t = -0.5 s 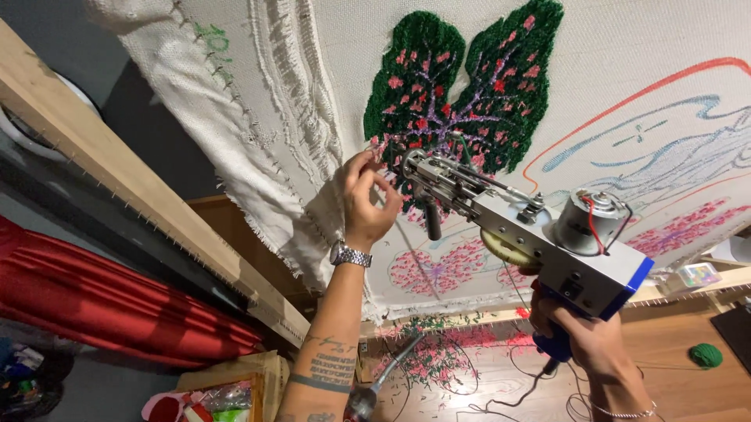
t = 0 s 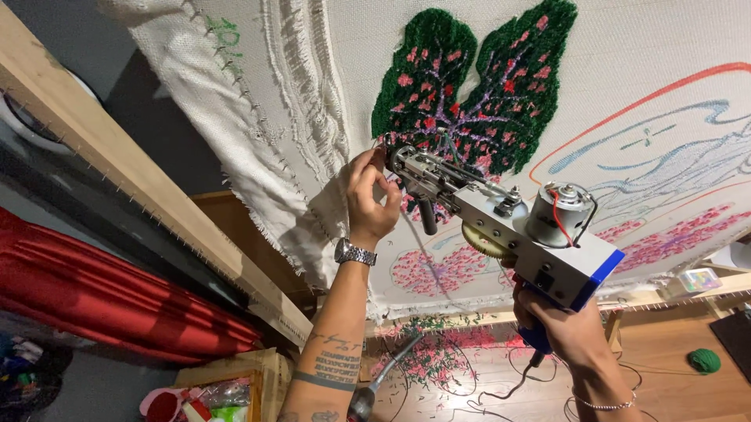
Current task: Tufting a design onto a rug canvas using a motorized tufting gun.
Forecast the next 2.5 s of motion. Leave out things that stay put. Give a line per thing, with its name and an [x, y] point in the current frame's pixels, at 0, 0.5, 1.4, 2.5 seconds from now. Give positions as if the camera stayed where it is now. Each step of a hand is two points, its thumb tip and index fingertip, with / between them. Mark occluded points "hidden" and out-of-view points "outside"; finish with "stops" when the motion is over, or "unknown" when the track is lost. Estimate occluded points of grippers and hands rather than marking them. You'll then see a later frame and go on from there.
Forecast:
silver and blue motorized tufting gun: [516, 234] [514, 236] [478, 238] [510, 234]
left hand: [391, 183]/[380, 187] [393, 182]/[383, 189] [385, 194]/[380, 207] [415, 192]/[414, 195]
right hand: [520, 297]/[516, 275] [518, 296]/[517, 281] [471, 296]/[475, 283] [509, 298]/[508, 282]

